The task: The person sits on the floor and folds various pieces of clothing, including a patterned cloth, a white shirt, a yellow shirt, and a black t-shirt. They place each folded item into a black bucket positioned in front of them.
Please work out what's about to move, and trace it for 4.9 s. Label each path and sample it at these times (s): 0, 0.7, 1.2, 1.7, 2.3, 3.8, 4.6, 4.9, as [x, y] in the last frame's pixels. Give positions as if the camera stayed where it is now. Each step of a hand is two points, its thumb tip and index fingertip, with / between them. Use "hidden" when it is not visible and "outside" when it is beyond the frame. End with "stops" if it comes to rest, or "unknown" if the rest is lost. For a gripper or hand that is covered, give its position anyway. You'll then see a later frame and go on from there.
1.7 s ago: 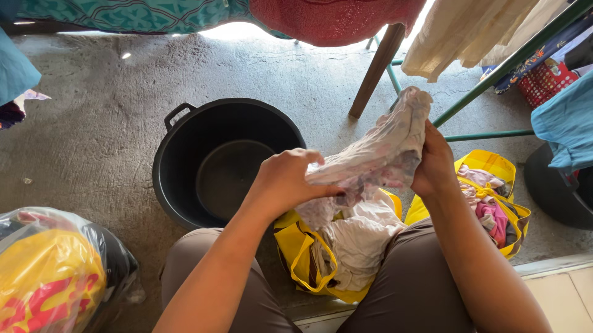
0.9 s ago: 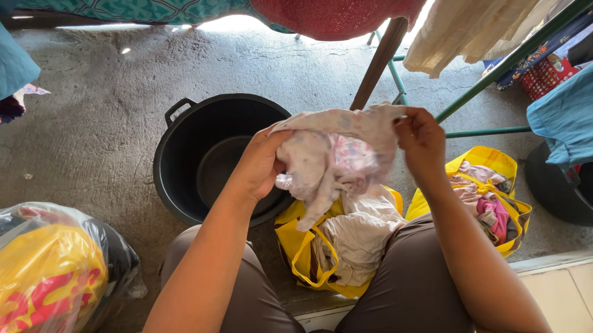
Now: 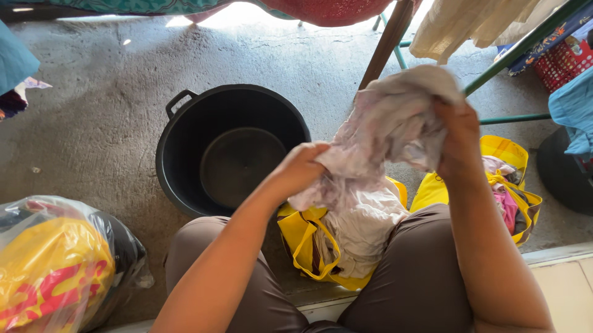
pink floral patterned cloth: [385, 134] [323, 148] [325, 157] [320, 147] [388, 170] [332, 169] [325, 178] [318, 161]
left hand: [321, 167]/[334, 149] [308, 125]/[306, 100] [324, 133]/[325, 114] [268, 111]/[266, 92] [336, 169]/[338, 150] [293, 120]/[278, 109] [311, 133]/[325, 133] [298, 124]/[318, 125]
right hand: [437, 99]/[428, 83] [360, 148]/[350, 151] [331, 172]/[339, 136] [374, 131]/[362, 131] [442, 110]/[418, 112] [382, 140]/[366, 134] [382, 142]/[380, 135] [340, 186]/[339, 178]

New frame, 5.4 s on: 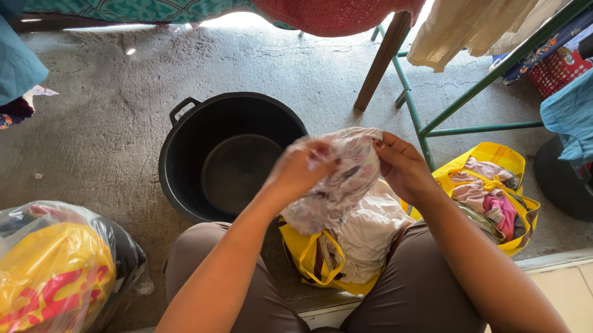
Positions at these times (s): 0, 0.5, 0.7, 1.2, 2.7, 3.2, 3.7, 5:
pink floral patterned cloth: [338, 180] [356, 175] [337, 182] [334, 195] [341, 173] [335, 171] [322, 175] [357, 176]
left hand: [337, 161]/[326, 150] [340, 165]/[340, 174] [329, 146]/[335, 151] [335, 167]/[352, 153] [303, 163]/[292, 168] [294, 138]/[305, 138] [284, 135]/[301, 131] [349, 186]/[344, 178]
right hand: [380, 145]/[364, 138] [408, 128]/[395, 127] [376, 145]/[380, 149] [351, 183]/[345, 154] [405, 137]/[438, 91] [373, 150]/[405, 97] [355, 174]/[356, 132] [384, 138]/[374, 131]

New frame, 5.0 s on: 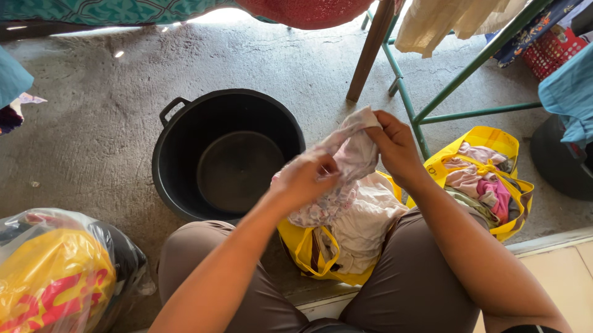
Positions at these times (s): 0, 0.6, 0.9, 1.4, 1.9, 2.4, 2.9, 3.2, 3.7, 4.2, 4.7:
pink floral patterned cloth: [345, 166] [328, 170] [320, 185] [314, 189] [321, 180] [323, 178] [319, 189] [321, 196] [321, 200] [326, 198] [333, 195]
left hand: [337, 177]/[332, 169] [305, 157]/[306, 158] [305, 161]/[306, 164] [314, 150]/[317, 150] [288, 136]/[288, 134] [289, 136]/[296, 135] [311, 155]/[316, 152] [330, 167]/[328, 163] [334, 173]/[329, 170] [343, 184]/[337, 180] [346, 219]/[351, 192]
right hand: [369, 126]/[359, 120] [397, 114]/[394, 99] [383, 143]/[375, 140] [339, 172]/[335, 155] [363, 145]/[360, 140] [372, 138]/[365, 139] [361, 150]/[353, 147] [350, 162]/[344, 158] [344, 173]/[340, 168] [359, 168]/[356, 166] [390, 163]/[383, 164]

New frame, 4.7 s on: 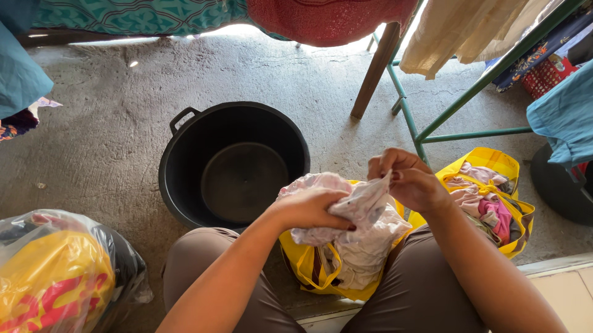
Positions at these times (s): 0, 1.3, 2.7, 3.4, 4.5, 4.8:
pink floral patterned cloth: [338, 205] [227, 184] stops
white shirt with orange print: [365, 248] [359, 237] [251, 152] [310, 158] [320, 167] [323, 169]
left hand: [349, 230]/[355, 205] [326, 211]/[312, 183] [174, 115]/[197, 95] [172, 104]/[191, 96] [280, 130]/[293, 120] [279, 130]/[290, 123]
right hand: [394, 177]/[387, 178] [350, 224]/[348, 216] [338, 203]/[333, 194] [423, 132]/[404, 127] [337, 183]/[329, 180] [340, 186]/[337, 176]

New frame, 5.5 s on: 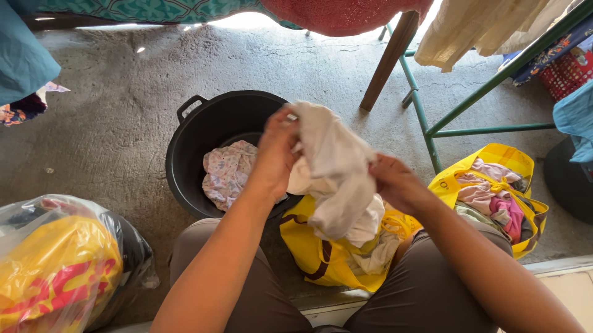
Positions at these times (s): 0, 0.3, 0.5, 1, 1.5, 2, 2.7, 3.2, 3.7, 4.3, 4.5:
white shirt with orange print: [335, 171] [356, 179] [358, 177] [345, 195] [345, 197] [352, 192] [364, 170] [343, 201] [338, 200] [346, 217] [344, 219]
left hand: [295, 122]/[296, 109] [343, 161]/[337, 152] [347, 170]/[348, 167] [332, 150]/[330, 147] [340, 151]/[339, 150] [350, 178]/[347, 175] [209, 173]/[198, 169] [290, 207]/[277, 188] [312, 214]/[301, 199] [320, 219]/[313, 202] [326, 216]/[324, 181]
right hand: [369, 166]/[353, 161] [389, 146]/[370, 140] [387, 152]/[374, 138] [358, 168]/[359, 154] [357, 168]/[348, 164] [400, 143]/[381, 139] [520, 126]/[506, 125] [412, 164]/[416, 158] [360, 214]/[352, 203] [355, 199]/[357, 177] [352, 192]/[350, 183]

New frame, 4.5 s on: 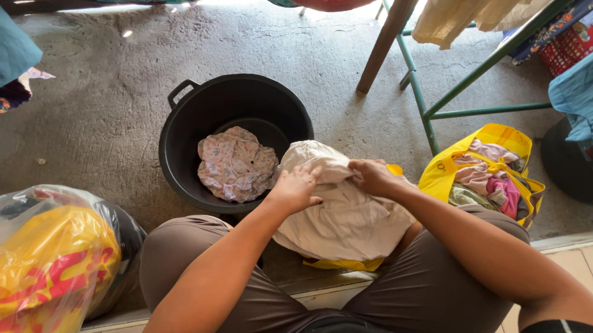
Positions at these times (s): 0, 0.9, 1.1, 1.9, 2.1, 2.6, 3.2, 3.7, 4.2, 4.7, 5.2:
white shirt with orange print: [341, 205] [335, 201] [325, 197] [306, 183] [303, 178] [309, 174] [319, 165] [334, 160] [339, 162] [347, 168] [331, 185]
left hand: [323, 203]/[320, 167] [325, 150]/[329, 143] [302, 133]/[302, 126] [242, 109]/[250, 105] [230, 108]/[241, 103] [295, 122]/[298, 112] [236, 112]/[230, 107] [339, 169]/[341, 163] [320, 184]/[315, 177] [320, 161]/[320, 151] [342, 163]/[341, 154]
right hand: [349, 177]/[347, 169] [349, 178]/[348, 164] [345, 190]/[353, 189] [383, 272]/[378, 268] [364, 262]/[363, 256] [319, 193]/[318, 176] [407, 123]/[395, 123] [391, 142]/[370, 106] [428, 134]/[387, 98] [395, 131]/[396, 105] [354, 174]/[347, 162]

